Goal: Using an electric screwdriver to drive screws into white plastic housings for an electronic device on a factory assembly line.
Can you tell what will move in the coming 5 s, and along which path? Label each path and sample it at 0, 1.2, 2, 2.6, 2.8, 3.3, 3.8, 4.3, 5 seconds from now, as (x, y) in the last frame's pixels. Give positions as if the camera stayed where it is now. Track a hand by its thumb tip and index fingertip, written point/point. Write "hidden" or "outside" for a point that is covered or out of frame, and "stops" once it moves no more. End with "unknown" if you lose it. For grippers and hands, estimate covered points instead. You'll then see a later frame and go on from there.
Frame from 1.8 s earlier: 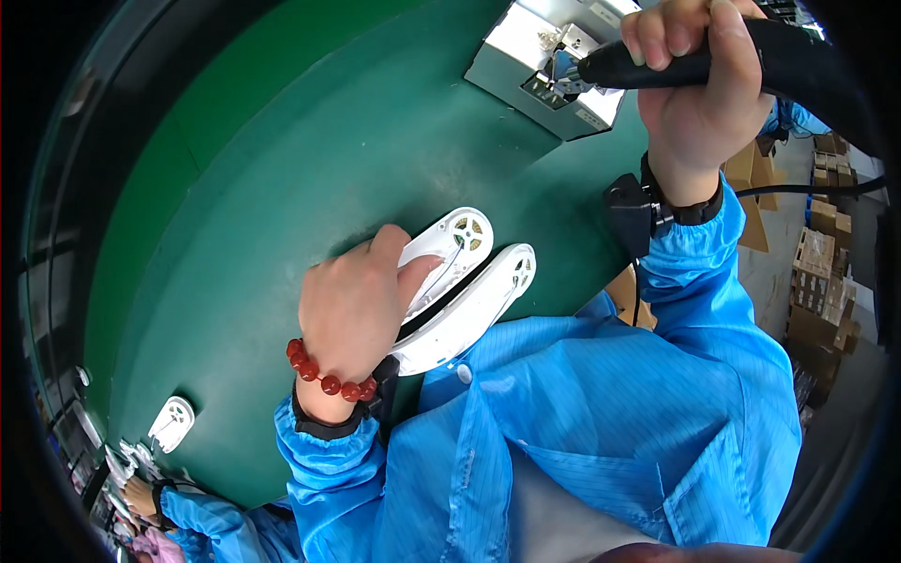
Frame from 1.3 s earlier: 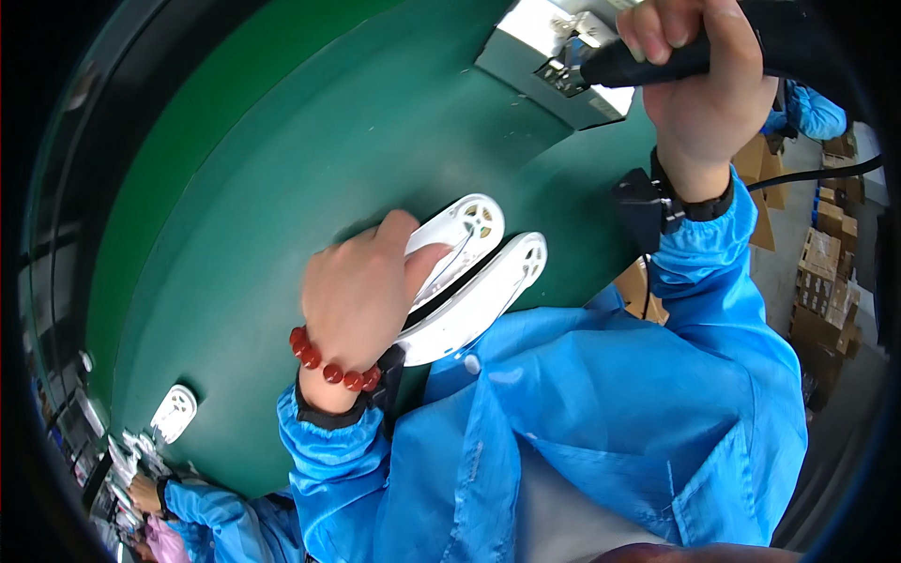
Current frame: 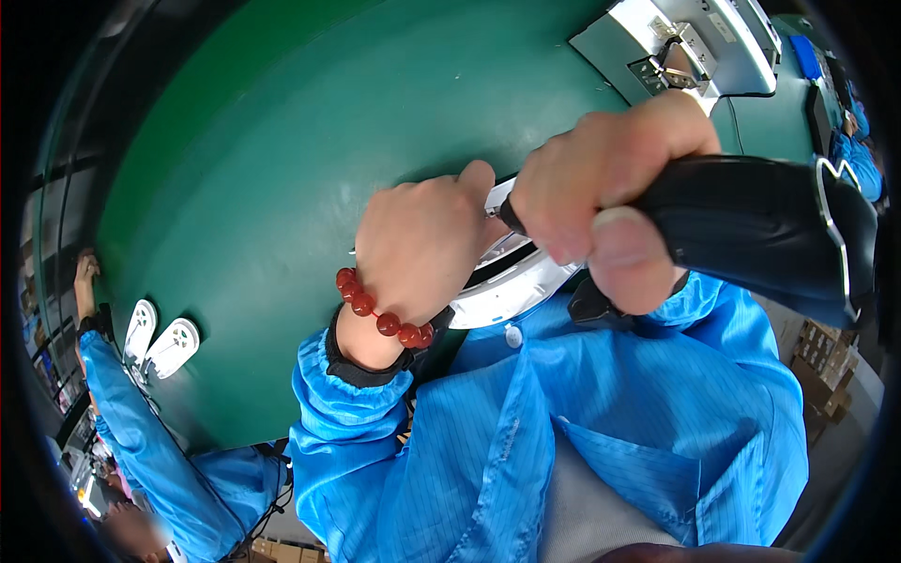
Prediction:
black electric screwdriver: (697, 218) (768, 67) (693, 125) (748, 70) (740, 56) (721, 54) (714, 197) (708, 195) (767, 72)
white plastic housing: (486, 232) outside outside outside outside outside hidden hidden hidden
white plastic housing: (510, 293) (512, 257) (503, 238) (492, 235) (496, 238) (503, 236) (510, 234) stops
left hand: (495, 221)/(461, 204) (488, 270)/(488, 218) (480, 238)/(463, 223) (467, 239)/(454, 222) (470, 240)/(457, 226) (478, 240)/(465, 226) (485, 234)/(469, 224) (472, 241)/(468, 219) (480, 236)/(466, 222)
right hand: (581, 238)/(599, 175) (767, 30)/(751, 40) (656, 120)/(640, 106) (785, 50)/(763, 44) (745, 23)/(729, 33) (723, 25)/(707, 30) (718, 222)/(698, 174) (710, 219)/(690, 180) (804, 40)/(783, 43)

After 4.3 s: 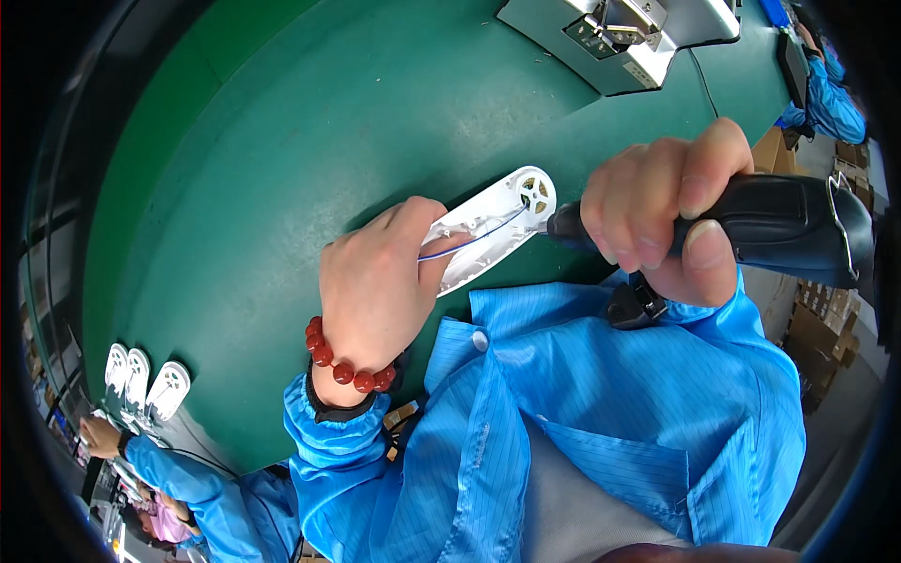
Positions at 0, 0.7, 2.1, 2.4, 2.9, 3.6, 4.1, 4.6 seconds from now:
black electric screwdriver: (721, 222) (798, 54) (782, 18) (724, 180) (668, 200) (768, 197) (711, 167) (655, 175)
white plastic housing: (481, 232) (485, 231) (483, 229) (481, 235) (474, 235) (420, 91) (157, 72) (157, 72)
white plastic housing: (115, 370) (115, 370) (115, 370) (115, 370) (115, 370) (115, 370) (135, 366) (148, 364)
white plastic housing: (135, 380) (135, 380) (135, 380) (135, 380) (135, 380) (135, 380) (135, 380) (164, 374)
left hand: (442, 242)/(435, 219) (449, 237)/(432, 224) (453, 236)/(433, 226) (459, 235)/(440, 214) (453, 239)/(436, 212) (407, 90)/(374, 74) (95, 279)/(76, 272) (140, 366)/(131, 360)

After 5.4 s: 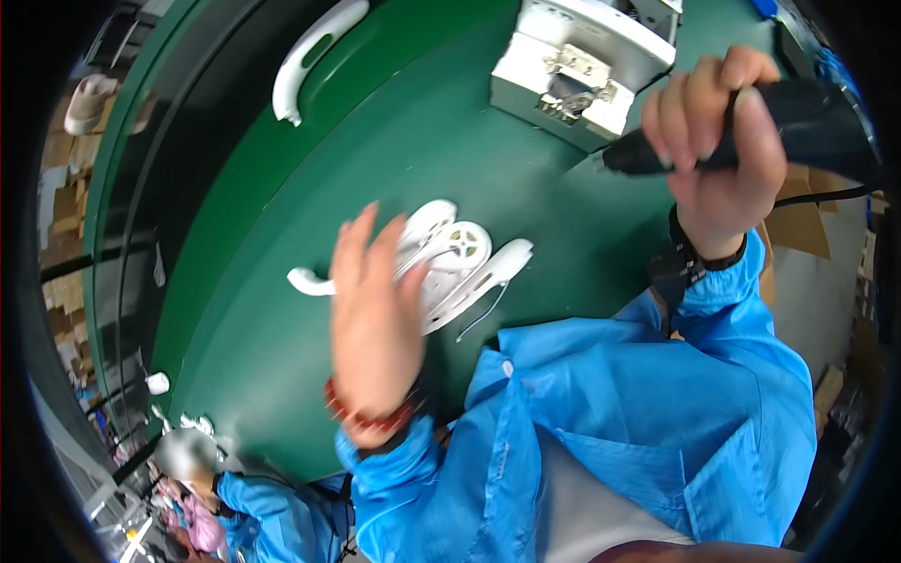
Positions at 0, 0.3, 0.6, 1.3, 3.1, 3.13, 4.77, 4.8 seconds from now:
black electric screwdriver: (739, 134) (694, 52) (665, 57) (516, 170) (423, 177) (425, 177) (615, 118) (606, 121)
white plastic housing: (401, 242) (383, 260) (406, 283) (407, 280) (412, 270) (412, 270) (406, 287) (405, 288)
white plastic housing: (439, 270) (430, 347) stops
white plastic housing: (479, 286) (485, 334) stops
left hand: (414, 270)/(398, 225) (341, 300)/(334, 268) (355, 302)/(353, 307) (387, 291)/(373, 283) (424, 307)/(379, 250) (424, 307)/(379, 250) (420, 316)/(377, 270) (419, 316)/(376, 270)
right hand: (751, 104)/(732, 68) (685, 7)/(675, 2) (638, 8)/(635, 9) (472, 131)/(477, 124) (387, 163)/(398, 128) (387, 165)/(400, 130) (616, 41)/(611, 58) (601, 47)/(600, 60)

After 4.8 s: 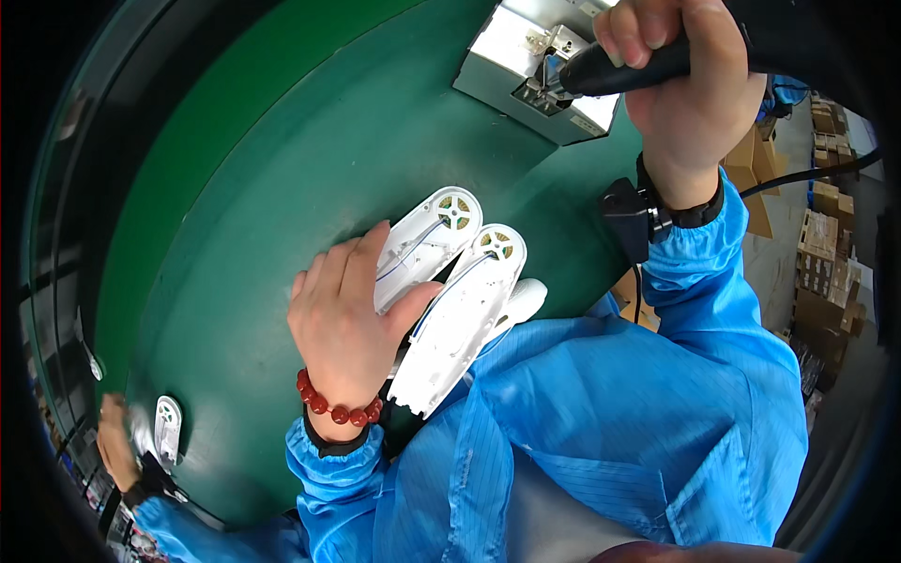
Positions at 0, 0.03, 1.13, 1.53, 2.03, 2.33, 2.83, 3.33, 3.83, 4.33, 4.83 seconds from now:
black electric screwdriver: (704, 49) (702, 48) (565, 174) (582, 220) (697, 40) (690, 39) (608, 164) (464, 169) (480, 138) (689, 49) (682, 33)
white plastic housing: (418, 251) (417, 252) (402, 241) (412, 242) (415, 239) (416, 240) (410, 251) (397, 253) (397, 248) (267, 135) (233, 102)
white plastic housing: (458, 320) (458, 320) (458, 320) (458, 320) (458, 320) (458, 320) (458, 320) (458, 320) (458, 320) (458, 320) (460, 300)
left hand: (428, 289)/(381, 232) (427, 290)/(381, 232) (431, 281)/(385, 223) (433, 283)/(392, 227) (424, 283)/(376, 256) (428, 288)/(384, 260) (429, 300)/(403, 286) (437, 294)/(403, 284) (429, 292)/(398, 283) (264, 188)/(249, 166) (451, 357)/(421, 297)
right hand: outside/(700, 11) outside/(695, 9) (576, 166)/(537, 125) (520, 248)/(538, 194) outside/(690, 2) outside (688, 120)/(637, 99) (459, 149)/(400, 122) (412, 170)/(415, 155) (725, 6)/outside outside/(659, 8)

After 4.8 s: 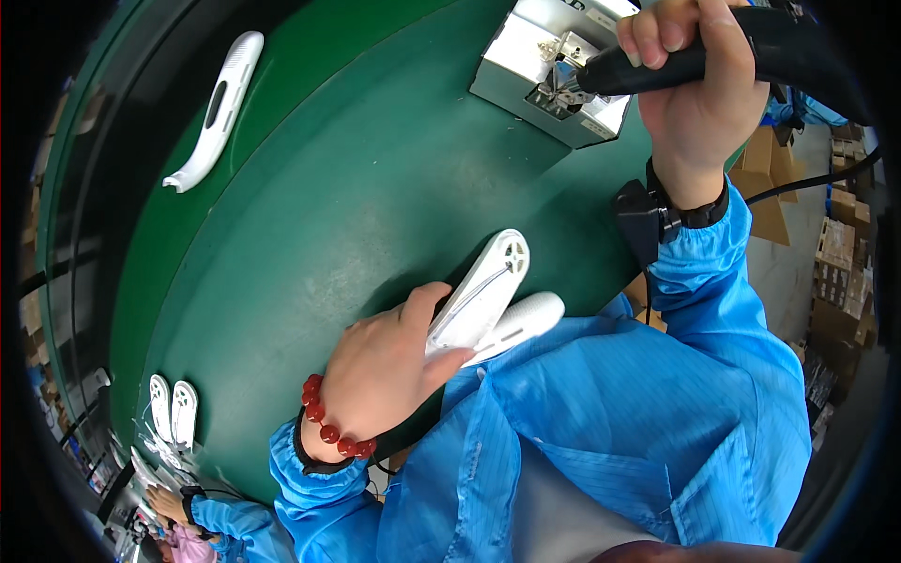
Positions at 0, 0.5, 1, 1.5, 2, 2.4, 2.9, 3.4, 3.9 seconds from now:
black electric screwdriver: (725, 56) (730, 55) (650, 149) (618, 117) (631, 117) (707, 30) (680, 51) (538, 227) (525, 199)
white plastic housing: (476, 298) (422, 283) (446, 258) (453, 254) (434, 261) (445, 253) (437, 257) (434, 262) (428, 263)
left hand: (465, 354)/(437, 293) (378, 298)/(382, 267) (400, 263)/(405, 240) (411, 253)/(413, 235) (398, 262)/(400, 244) (402, 257)/(404, 242) (399, 261)/(401, 247) (410, 258)/(408, 242) (400, 257)/(404, 240)
right hand: (722, 6)/(704, 25) (736, 8)/(716, 12) (647, 112)/(620, 77) (576, 103)/(554, 83) (647, 87)/(606, 71) outside (684, 2)/(660, 9) (557, 224)/(508, 169) (481, 221)/(463, 169)

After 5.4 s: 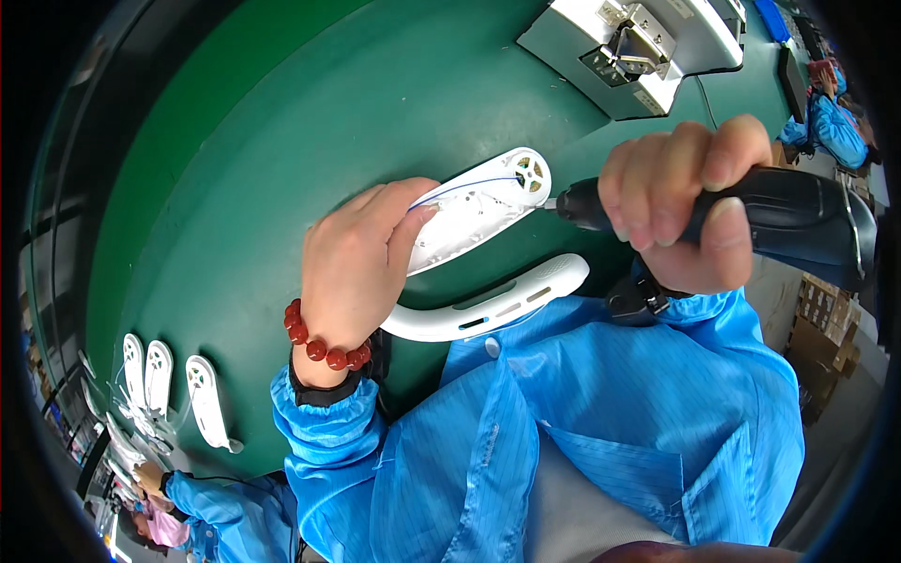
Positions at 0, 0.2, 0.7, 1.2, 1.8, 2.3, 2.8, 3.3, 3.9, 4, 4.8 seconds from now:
black electric screwdriver: (725, 214) (708, 202) (709, 238) (788, 86) (769, 81) (731, 141) (723, 176) (703, 211) (708, 169) (696, 163) (696, 170)
white plastic housing: (472, 210) (470, 211) (472, 212) (232, 59) (232, 59) (232, 59) (232, 59) (232, 59) hidden hidden hidden
white plastic housing: (487, 310) (487, 310) (487, 310) (487, 310) (489, 242) (491, 236) (484, 250) (484, 250) (496, 235) stops
left hand: (425, 208)/(428, 192) (425, 208)/(428, 192) (423, 211)/(427, 198) (329, 146)/(318, 75) (461, 237)/(440, 234) (455, 227)/(436, 225) (437, 230)/(451, 191) (473, 241)/(472, 228) (497, 259)/(462, 208) (496, 259)/(462, 210) (492, 253)/(462, 221)
right hand: (745, 221)/(724, 168) (715, 211)/(689, 154) (651, 255)/(658, 192) (808, 57)/(786, 51) (734, 24)/(719, 28) (682, 99)/(690, 79) (777, 167)/(760, 125) (815, 193)/(801, 157) (696, 152)/(666, 107) (689, 148)/(660, 103) (650, 160)/(635, 140)

